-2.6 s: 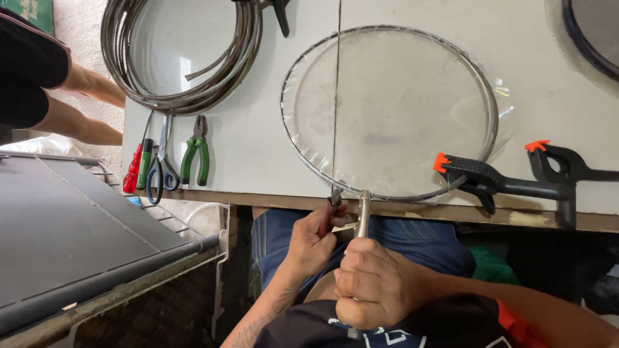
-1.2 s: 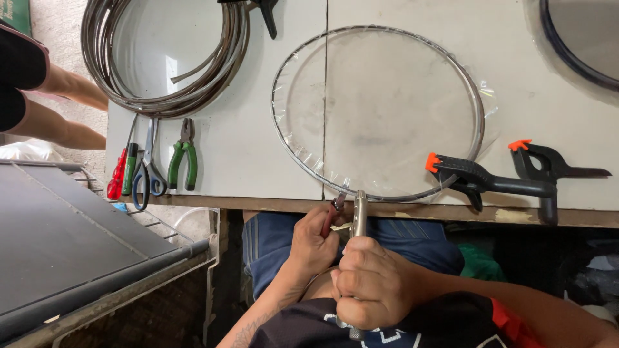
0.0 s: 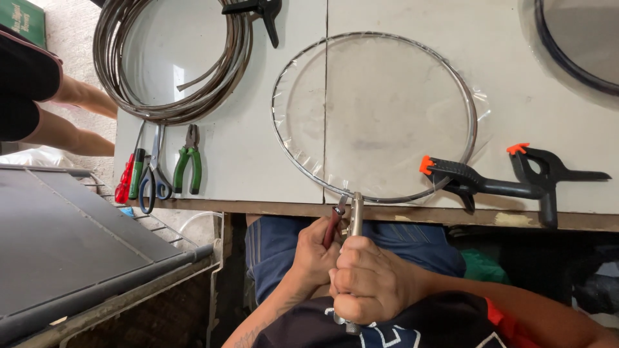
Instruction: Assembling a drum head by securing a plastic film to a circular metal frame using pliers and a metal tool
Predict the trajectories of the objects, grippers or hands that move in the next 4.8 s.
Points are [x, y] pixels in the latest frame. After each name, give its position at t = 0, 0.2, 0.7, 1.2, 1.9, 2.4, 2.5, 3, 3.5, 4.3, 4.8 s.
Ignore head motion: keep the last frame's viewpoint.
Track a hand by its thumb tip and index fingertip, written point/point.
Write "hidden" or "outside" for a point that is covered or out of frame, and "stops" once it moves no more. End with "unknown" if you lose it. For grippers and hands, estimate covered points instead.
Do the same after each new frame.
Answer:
red-handled pliers: [336, 220] [335, 221] [309, 220] [307, 220] [306, 215] [305, 213] [303, 216] [311, 217] stops
metal hoop with clear plastic film: [374, 117] [374, 114] [382, 111] [384, 111] [386, 114] [390, 115] stops
left hand: [332, 240]/[334, 244] [339, 241]/[332, 248] [305, 253]/[315, 249] [302, 255]/[315, 247] [296, 247]/[309, 242] [297, 246]/[294, 248] [293, 247]/[303, 242] [303, 245]/[315, 241] [301, 249]/[309, 248] [310, 244]/[311, 248] [304, 248]/[313, 249]
right hand: [333, 278]/[340, 298] [331, 272]/[341, 293] [331, 278]/[334, 282] [331, 275]/[336, 283] [337, 288]/[341, 289] [337, 283]/[341, 286] [336, 282]/[340, 286] [341, 284]/[344, 289] [339, 280]/[342, 287] stops

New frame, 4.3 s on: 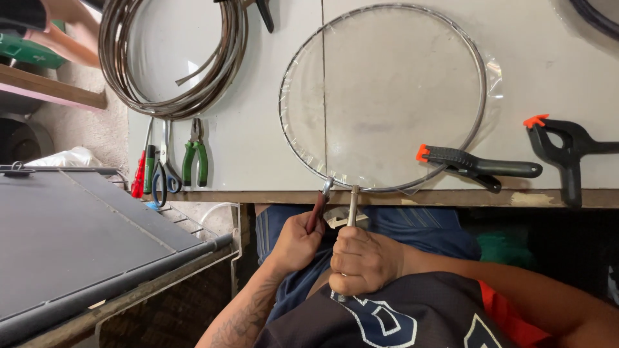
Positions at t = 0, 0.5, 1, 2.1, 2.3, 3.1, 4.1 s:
red-handled pliers: [319, 207] [316, 206] [319, 208] [328, 214] [332, 215] [309, 202] [311, 200]
silver locking pliers: [351, 225] [349, 223] [349, 223] [349, 225] [350, 226] [356, 227] [367, 230]
metal hoop with clear plastic film: [382, 98] [385, 96] [387, 95] [387, 98] [388, 98] [387, 99] [395, 102]
left hand: [315, 232]/[315, 236] [309, 237]/[318, 237] [307, 241]/[323, 236] [319, 245]/[331, 244] [323, 246]/[326, 247] [307, 233]/[318, 225] [310, 223]/[316, 224]
right hand: [337, 273]/[340, 276] [335, 272]/[338, 273] [331, 270]/[338, 273] [331, 271]/[337, 274] [333, 272]/[337, 274] [340, 281]/[343, 282] [350, 283]/[356, 291]

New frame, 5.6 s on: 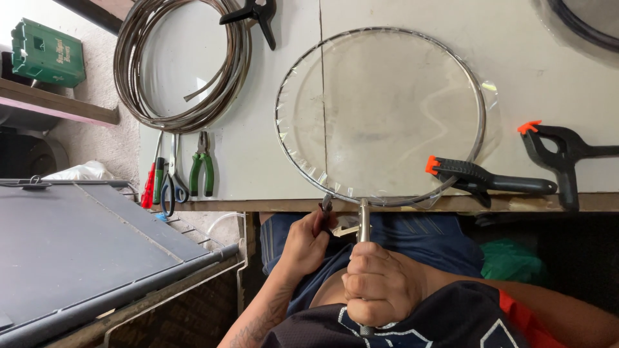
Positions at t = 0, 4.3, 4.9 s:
red-handled pliers: [323, 216] [284, 230] [310, 219]
metal hoop with clear plastic film: [380, 116] [385, 137] [377, 117]
left hand: [320, 235]/[333, 226] [303, 243]/[292, 224] [316, 236]/[311, 254]
right hand: [350, 295]/[356, 305] [352, 291]/[356, 281] [344, 285]/[353, 287]

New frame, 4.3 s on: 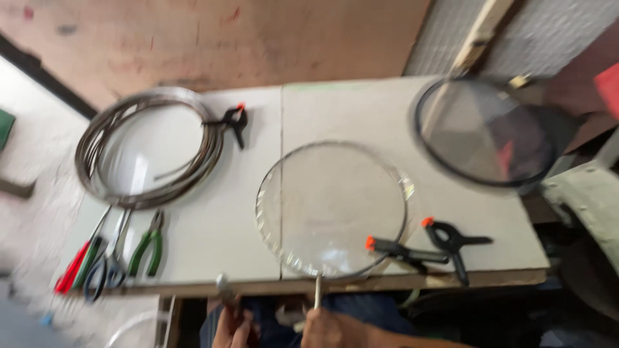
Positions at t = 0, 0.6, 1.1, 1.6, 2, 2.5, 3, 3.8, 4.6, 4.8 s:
red-handled pliers: [230, 305] [262, 289] [271, 282] [270, 281] [270, 279] [278, 284] [284, 287] [291, 293] [275, 286] [268, 282]
silver locking pliers: [316, 309] [314, 294] [315, 295] [314, 294] [315, 294] [314, 294] [315, 294] [315, 297] [316, 296] [319, 293]
metal hoop with clear plastic film: [332, 210] [328, 191] [329, 193] [328, 193] [328, 193] [329, 193] [331, 192] [329, 195] stops
left hand: [250, 320]/[240, 299] [267, 307]/[261, 329] [276, 301]/[267, 316] [275, 300]/[270, 314] [274, 297]/[265, 310] [280, 309]/[275, 315] [288, 308]/[275, 321] [295, 313]/[287, 326] [274, 320]/[282, 313] [269, 317]/[281, 300]
right hand: outside [303, 341]/[309, 345] [304, 343]/[310, 347] [303, 339]/[309, 347] [303, 334]/[308, 347] [303, 340]/[309, 346] [304, 341]/[308, 346] [301, 345]/outside [305, 347]/[310, 347] [307, 344]/[312, 345]

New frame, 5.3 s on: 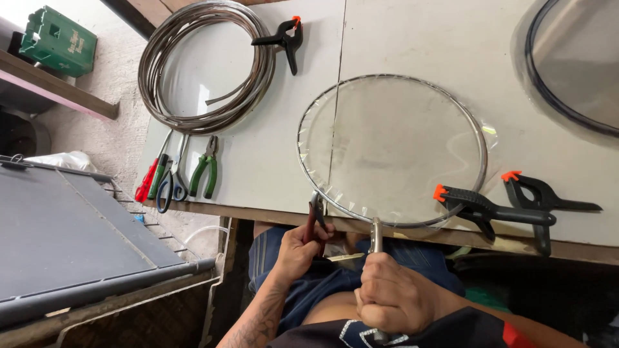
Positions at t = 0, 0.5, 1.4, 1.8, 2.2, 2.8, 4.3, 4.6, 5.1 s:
red-handled pliers: [313, 217] [312, 219] [306, 218] [304, 219] [306, 220] [304, 219] [329, 235] [338, 237] [334, 236]
silver locking pliers: [376, 252] [382, 255] [382, 260] [383, 261] [384, 261] [387, 264] [373, 246] [369, 246] [362, 242]
metal hoop with clear plastic film: [392, 151] [394, 151] [392, 154] [393, 154] [394, 154] [396, 157] [386, 145] [384, 145] [379, 143]
left hand: [316, 249]/[325, 241] [309, 246]/[313, 248] [304, 250]/[304, 251] [302, 249]/[305, 246] [304, 248]/[308, 243] [305, 248]/[306, 246] [324, 259]/[332, 256] [331, 261]/[342, 252] [329, 257]/[330, 257]
right hand: [355, 297]/[363, 311] [362, 298]/[375, 315] [371, 313]/[382, 326] [374, 313]/[381, 325] [376, 314]/[383, 324] [378, 318]/[384, 327] [357, 298]/[361, 305] [353, 297]/[356, 303] [346, 290]/[349, 296]

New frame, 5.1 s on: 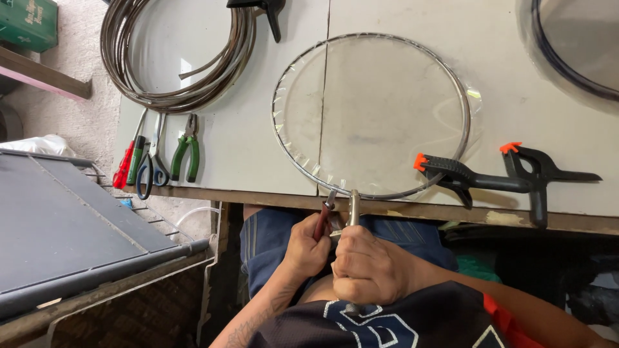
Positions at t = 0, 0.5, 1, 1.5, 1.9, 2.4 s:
red-handled pliers: [325, 216] [330, 217] [297, 206] [291, 206] [284, 205] [280, 196]
silver locking pliers: [353, 225] [350, 225] [376, 246] [386, 251] [394, 259] [380, 242]
metal hoop with clear plastic film: [370, 116] [368, 115] [375, 126] [378, 131] [380, 138] [384, 124]
left hand: [320, 237]/[322, 238] [326, 238]/[323, 242] [303, 234]/[307, 228] [290, 236]/[287, 237] [283, 233]/[286, 228] [281, 223]/[286, 215]
right hand: [337, 278]/[340, 283] [333, 277]/[337, 282] [372, 311]/[385, 317] [379, 312]/[403, 326] [396, 326]/[405, 337] [377, 305]/[377, 306]

